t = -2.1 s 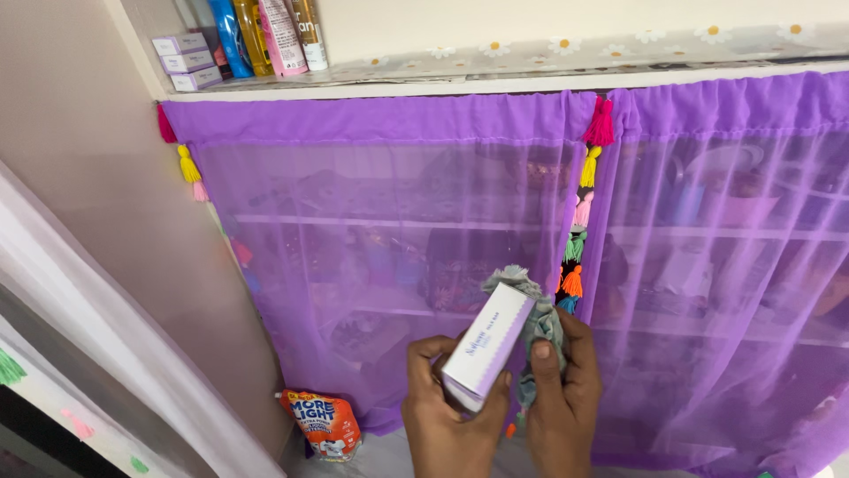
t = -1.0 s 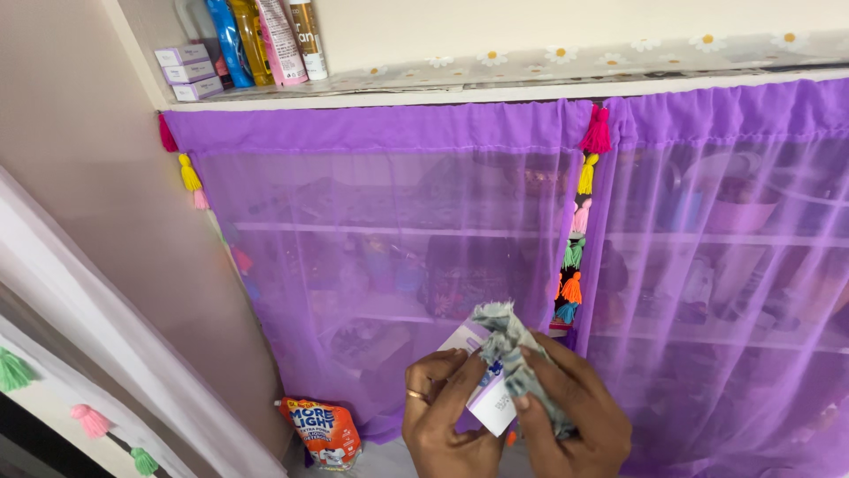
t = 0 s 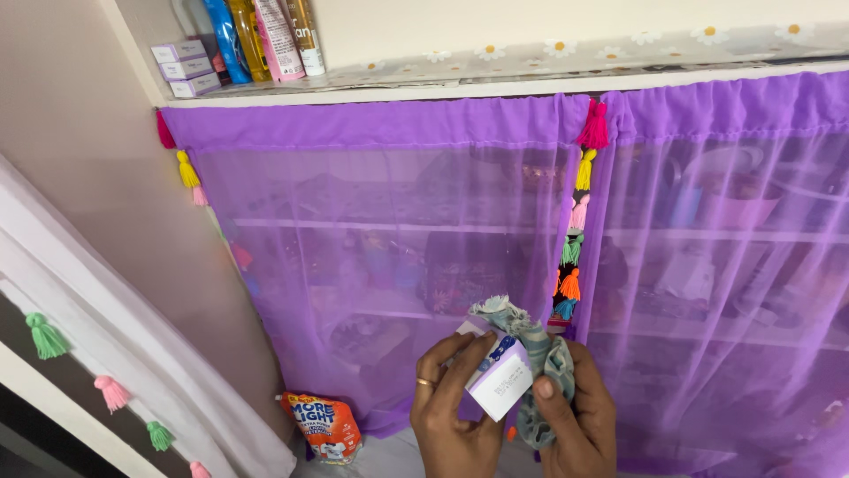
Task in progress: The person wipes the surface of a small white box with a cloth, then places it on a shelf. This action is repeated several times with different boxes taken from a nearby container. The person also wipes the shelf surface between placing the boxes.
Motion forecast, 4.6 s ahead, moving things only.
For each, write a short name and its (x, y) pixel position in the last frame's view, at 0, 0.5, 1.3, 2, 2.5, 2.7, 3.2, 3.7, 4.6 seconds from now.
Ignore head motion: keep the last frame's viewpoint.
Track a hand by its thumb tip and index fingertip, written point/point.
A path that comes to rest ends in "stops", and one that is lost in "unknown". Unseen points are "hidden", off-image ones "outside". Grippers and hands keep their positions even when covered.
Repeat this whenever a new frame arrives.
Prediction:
white and lavender Softsens soap box: (495, 372) (516, 363) (507, 351) (511, 348) (524, 355) (553, 346) (518, 372) (506, 339) (535, 385)
blue-green patterned cloth: (541, 365) (571, 356) (562, 323) (570, 336) (605, 352) (501, 373) (561, 338) (499, 399) (550, 327)
left hand: (510, 388)/(490, 335) (509, 394)/(492, 334) (519, 392)/(490, 341) (522, 391)/(494, 341) (516, 397)/(474, 324) (515, 401)/(485, 332) (508, 409)/(492, 344) (504, 389)/(461, 327) (535, 419)/(494, 326)
right hand: (543, 378)/(534, 344) (519, 401)/(560, 341) (544, 382)/(551, 337) (584, 386)/(572, 345) (606, 374)/(611, 334) (506, 419)/(502, 370) (579, 383)/(558, 338) (528, 447)/(525, 420) (563, 351)/(528, 323)

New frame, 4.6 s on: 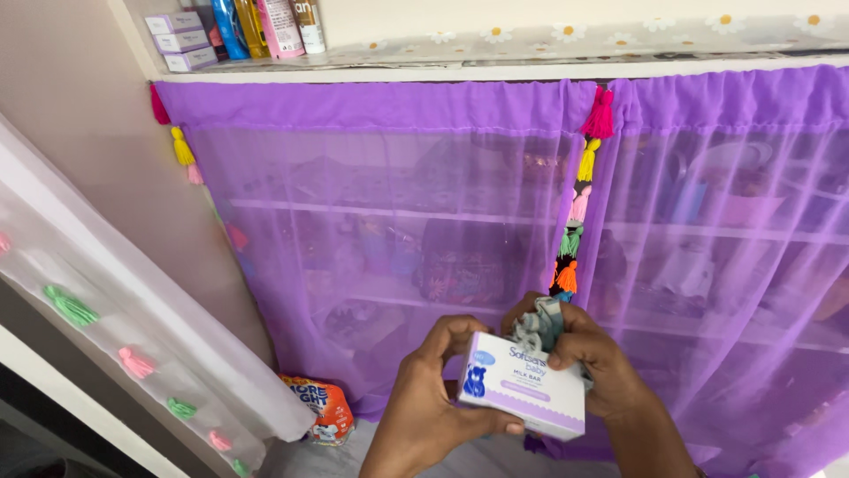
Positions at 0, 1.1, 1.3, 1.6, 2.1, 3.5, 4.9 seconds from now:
white and lavender Softsens soap box: (523, 386) (480, 347) (482, 353) (473, 343) (473, 339) (411, 265) (295, 149)
blue-green patterned cloth: (541, 327) (563, 317) (547, 327) (549, 347) (543, 367) (464, 300) (338, 189)
left hand: (521, 423)/(483, 325) (501, 385)/(449, 331) (503, 382)/(450, 330) (496, 370)/(443, 323) (496, 366)/(441, 322) (425, 286)/(385, 255) (269, 179)/(243, 144)
right hand: (553, 352)/(519, 322) (571, 324)/(553, 292) (536, 366)/(519, 317) (523, 353)/(525, 322) (534, 378)/(545, 333) (461, 255)/(452, 250) (335, 149)/(343, 149)

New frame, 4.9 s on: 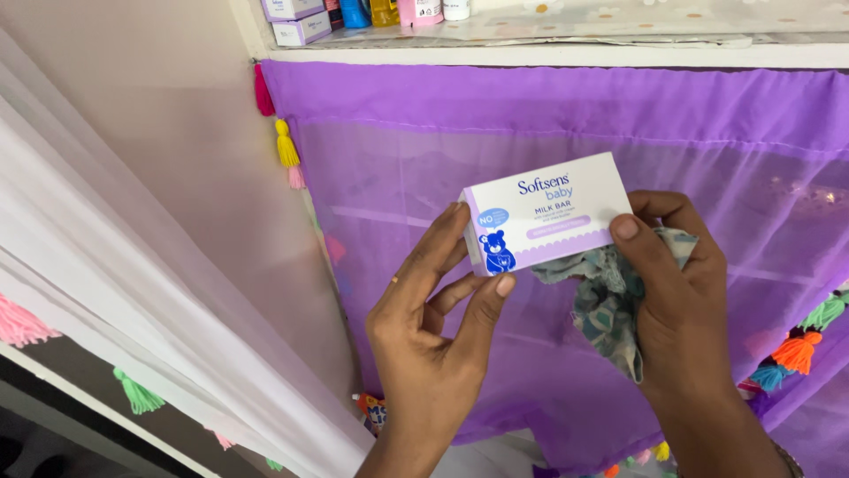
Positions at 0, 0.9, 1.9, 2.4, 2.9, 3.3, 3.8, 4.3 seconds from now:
white and lavender Softsens soap box: (547, 214) (508, 50) outside outside outside outside outside outside
blue-green patterned cloth: (610, 289) (567, 139) (401, 7) (360, 2) (352, 19) (351, 29) (357, 45) (356, 47)
left hand: (506, 278)/(461, 206) (476, 130)/(435, 83) outside outside outside (301, 16)/outside (322, 25)/outside (317, 38)/outside
right hand: (624, 218)/(616, 209) (536, 101)/(534, 73) outside outside outside (333, 6)/outside (337, 34)/outside (337, 36)/(350, 12)

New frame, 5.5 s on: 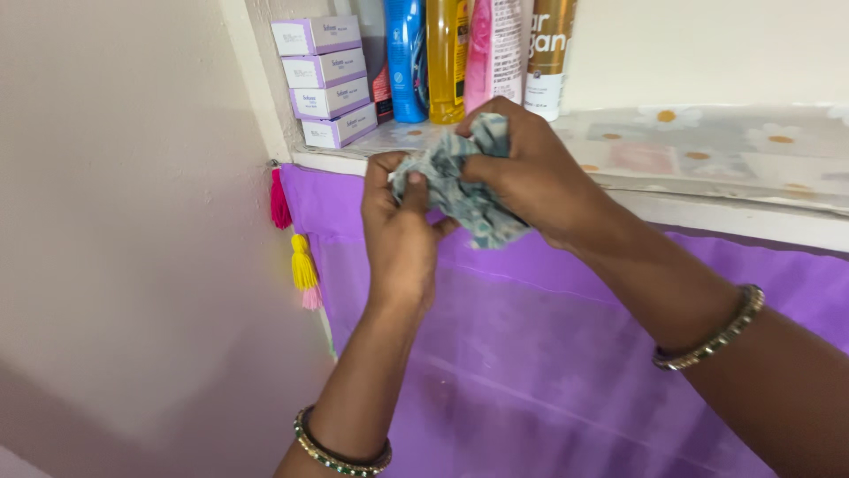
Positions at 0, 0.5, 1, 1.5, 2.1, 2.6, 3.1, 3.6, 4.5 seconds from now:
blue-green patterned cloth: (462, 186) (691, 284) outside outside outside outside hidden hidden hidden
left hand: (420, 175)/(425, 164) (628, 221)/(617, 196) outside/(815, 301) outside outside outside unknown
right hand: (464, 172)/(460, 140) (693, 206)/(688, 200) outside outside outside unknown

